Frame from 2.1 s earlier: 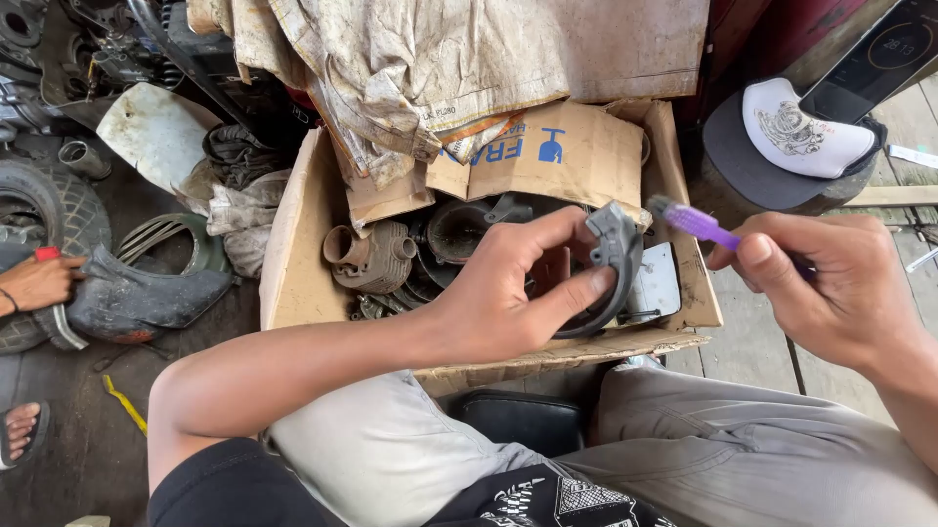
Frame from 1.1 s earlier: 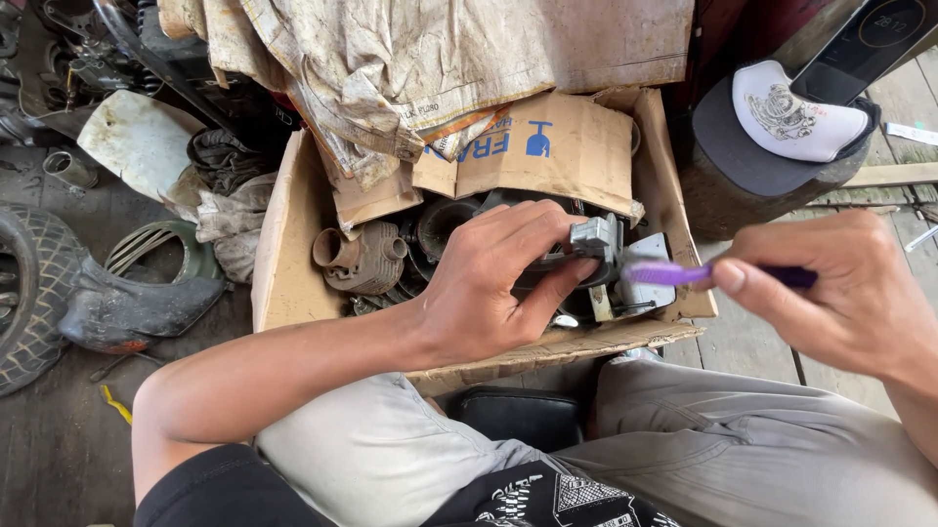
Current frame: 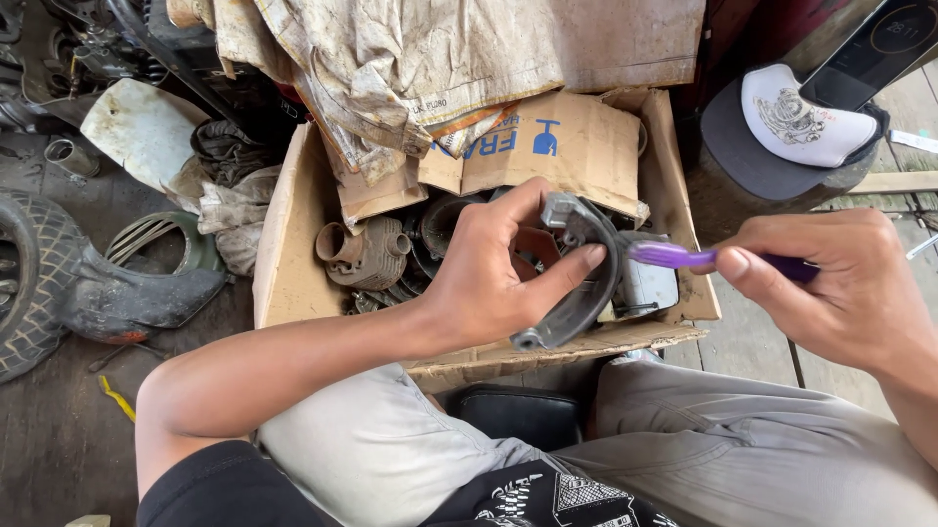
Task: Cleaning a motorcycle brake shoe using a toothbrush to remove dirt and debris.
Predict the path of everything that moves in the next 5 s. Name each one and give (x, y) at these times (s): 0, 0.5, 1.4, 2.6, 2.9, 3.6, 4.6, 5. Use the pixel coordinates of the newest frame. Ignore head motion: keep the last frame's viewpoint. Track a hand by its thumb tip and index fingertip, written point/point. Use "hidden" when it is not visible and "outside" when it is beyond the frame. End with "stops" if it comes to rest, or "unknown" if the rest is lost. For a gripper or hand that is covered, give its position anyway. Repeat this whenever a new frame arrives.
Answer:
curved grey metal brake shoe: (596, 280) (582, 273) (584, 271) (585, 259) (575, 239) (569, 227) (598, 262) (607, 271)
purple toothbrush: (715, 261) (668, 302) (652, 293) (705, 231) (644, 292) (670, 230) (642, 281) (646, 264)
left hand: (599, 249)/(575, 245) (592, 236)/(541, 207) (612, 234)/(622, 213) (603, 221)/(617, 219) (571, 185)/(581, 195) (561, 174)/(568, 194) (589, 208)/(611, 231) (602, 215)/(589, 250)
right hand: (723, 256)/(729, 279) (678, 304)/(687, 314) (660, 298)/(674, 286) (707, 238)/(713, 229) (650, 299)/(658, 320) (678, 237)/(678, 261) (651, 287)/(674, 307) (660, 268)/(692, 295)

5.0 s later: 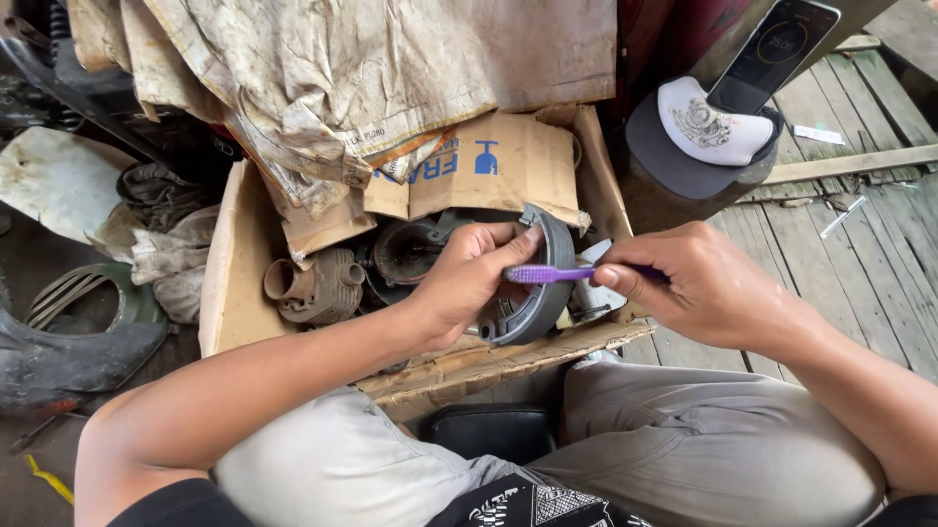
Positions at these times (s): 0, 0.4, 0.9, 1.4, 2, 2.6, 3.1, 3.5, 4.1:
curved grey metal brake shoe: (551, 284) (545, 262) (535, 251) (564, 267) (566, 275) (564, 281) (558, 277) (584, 290) (534, 248)
purple toothbrush: (586, 274) (618, 233) (587, 304) (655, 257) (650, 262) (634, 264) (628, 278) (637, 259) (631, 260)
left hand: (540, 231)/(532, 265) (534, 207)/(559, 210) (516, 216)/(543, 221) (550, 216)/(581, 212) (556, 233)/(575, 252) (553, 241)/(564, 262) (547, 232)/(580, 234) (575, 268)/(606, 272) (510, 212)/(538, 226)
right hand: (598, 276)/(631, 298) (634, 243)/(651, 263) (596, 309)/(617, 322) (670, 262)/(669, 274) (663, 269)/(651, 279) (645, 274)/(636, 273) (637, 287)/(655, 309) (649, 257)/(636, 292) (642, 262)/(637, 285)

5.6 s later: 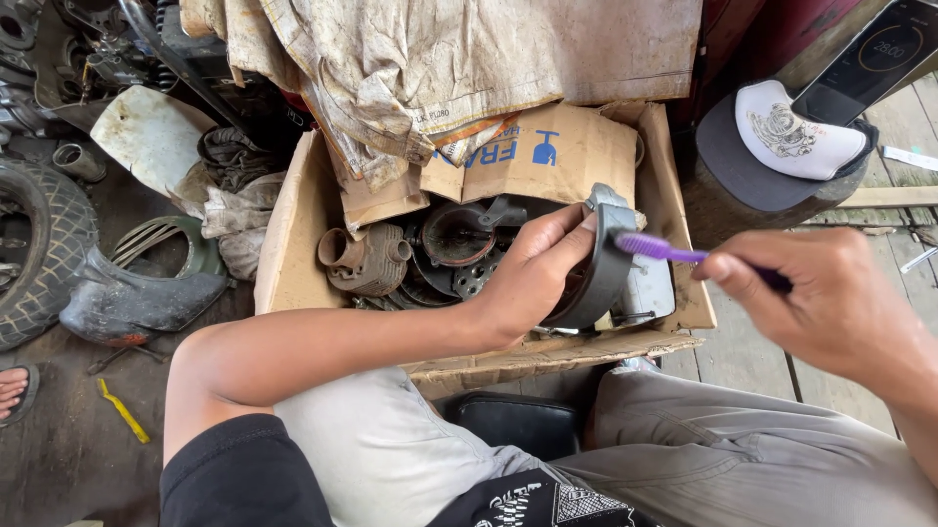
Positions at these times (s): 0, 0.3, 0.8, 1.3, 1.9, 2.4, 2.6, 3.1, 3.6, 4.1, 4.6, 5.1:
curved grey metal brake shoe: (605, 263) (608, 264) (601, 245) (606, 262) (638, 299) (574, 223) (585, 235) (597, 252) (587, 238) (592, 234) (594, 235) (637, 280)
purple toothbrush: (699, 259) (702, 256) (681, 290) (683, 274) (690, 249) (667, 280) (690, 258) (687, 259) (652, 296) (629, 310) (671, 290) (715, 246)
left hand: (600, 216)/(619, 242) (602, 222)/(637, 227) (589, 209)/(616, 220) (603, 221)/(628, 235) (640, 265)/(642, 295) (556, 178)/(581, 200) (575, 191)/(616, 211) (586, 208)/(606, 220) (572, 202)/(587, 213) (577, 195)/(584, 200) (576, 192)/(600, 196) (630, 248)/(628, 269)
right hand: (713, 271)/(708, 282) (715, 269)/(714, 287) (687, 299)/(683, 323) (693, 280)/(682, 304) (704, 252)/(705, 294) (676, 290)/(679, 309) (700, 267)/(688, 287) (698, 266)/(698, 279) (658, 309)/(669, 301) (642, 315)/(653, 308) (681, 299)/(682, 299) (728, 253)/(716, 275)

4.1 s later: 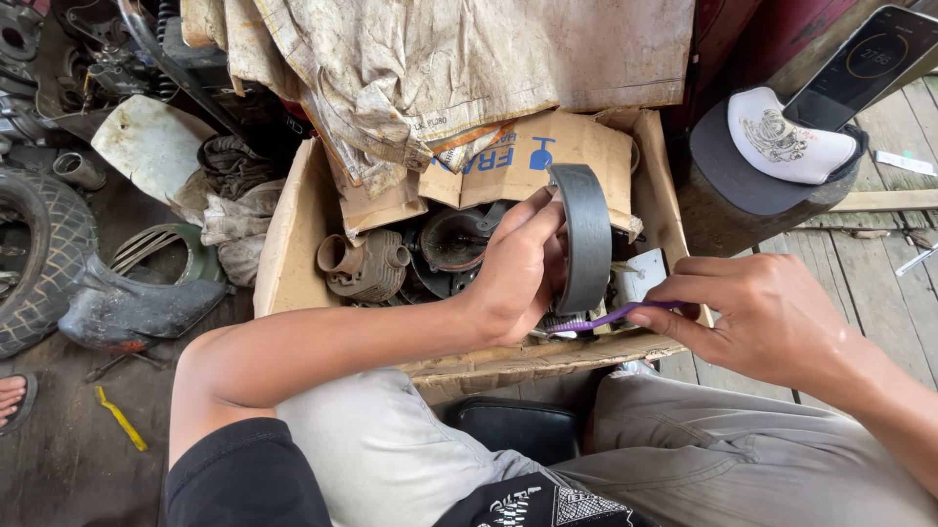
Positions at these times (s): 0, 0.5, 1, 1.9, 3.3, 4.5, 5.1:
curved grey metal brake shoe: (586, 237) (589, 238) (630, 281) (604, 250) (602, 246) (632, 288) (650, 314)
purple toothbrush: (624, 312) (665, 290) (707, 248) (667, 307) (640, 321) (720, 266) (742, 260)
left hand: (571, 199)/(578, 204) (570, 196)/(594, 200) (623, 250)/(621, 271) (591, 215)/(599, 236) (581, 212)/(605, 221) (628, 264)/(627, 282) (640, 305)/(629, 316)
right hand: (636, 317)/(647, 309) (675, 299)/(675, 300) (719, 254)/(709, 276) (678, 312)/(684, 318) (659, 329)/(666, 313) (731, 272)/(712, 271) (754, 250)/(725, 285)

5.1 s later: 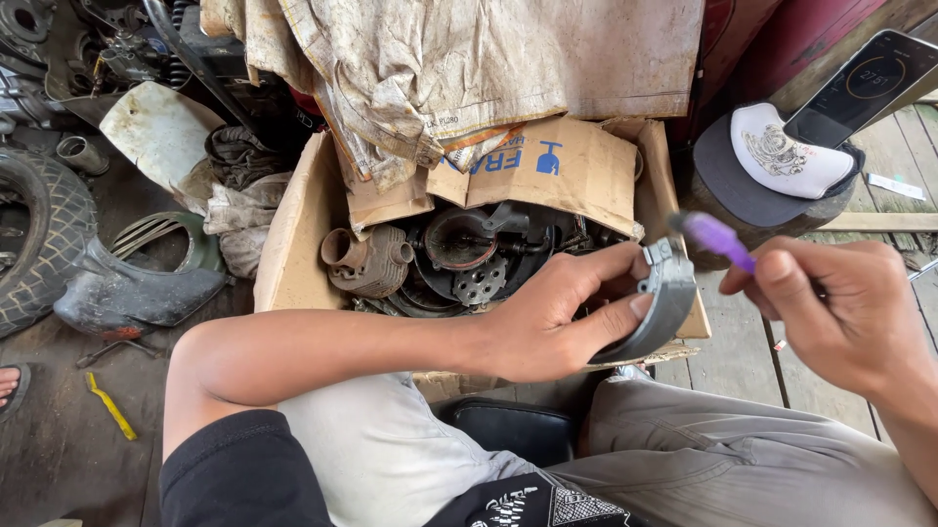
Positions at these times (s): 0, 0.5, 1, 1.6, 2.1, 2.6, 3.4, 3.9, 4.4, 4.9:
curved grey metal brake shoe: (664, 307) (648, 289) (609, 249) (603, 251) stops
purple toothbrush: (749, 263) (716, 278) (663, 312) (678, 290) (669, 293) (652, 320) (681, 282) (643, 324) (669, 297) (658, 303)
left hand: (655, 299)/(643, 310) (645, 275)/(634, 292) (602, 214)/(613, 236) (594, 213)/(619, 223) (593, 214)/(617, 221) (594, 216)/(614, 230) (591, 211)/(620, 223) (592, 215)/(606, 229) stops
right hand: (762, 254)/(731, 288) (731, 277)/(713, 318) (671, 319)/(684, 331) (690, 300)/(702, 316) (681, 301)/(688, 316) (660, 326)/(678, 337) (694, 287)/(693, 304) (654, 329)/(674, 336) (679, 302)/(690, 316) (667, 312)/(686, 326)

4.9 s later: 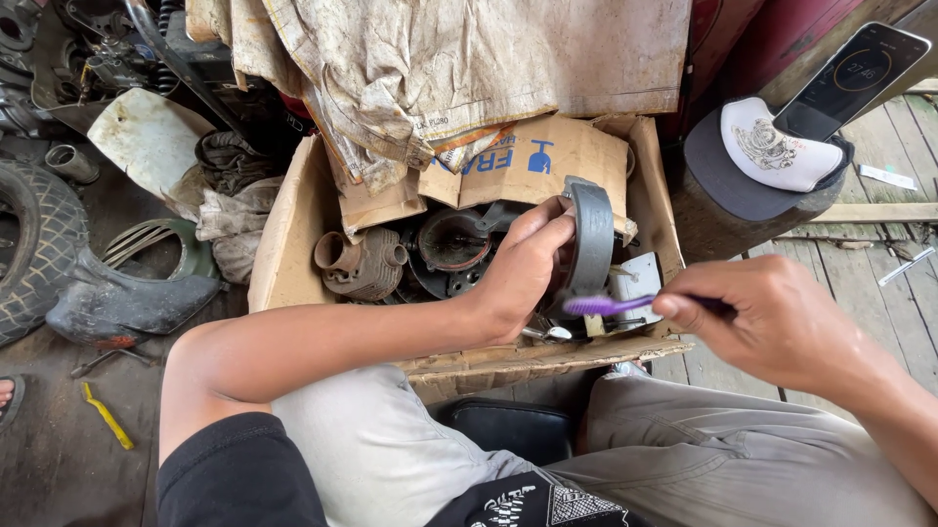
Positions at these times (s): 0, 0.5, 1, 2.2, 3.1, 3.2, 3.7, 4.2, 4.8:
curved grey metal brake shoe: (591, 246) (592, 245) (589, 243) (615, 273) (587, 245) stops
purple toothbrush: (649, 300) (638, 317) (646, 300) (675, 249) (641, 291) (658, 266) (638, 297) (661, 273) (640, 306)
left hand: (577, 209)/(590, 227) (578, 211)/(589, 227) (575, 208)/(590, 225) (606, 242)/(618, 257) (575, 209)/(590, 227) (578, 211)/(591, 230) (576, 216)/(590, 233) (575, 216)/(597, 223) (579, 215)/(596, 231)
right hand: (658, 308)/(678, 322) (650, 323)/(680, 338) (659, 306)/(681, 326) (688, 254)/(683, 294) (649, 295)/(659, 316) (669, 270)/(677, 295) (646, 307)/(655, 328) (672, 283)/(669, 293) (648, 313)/(670, 327)

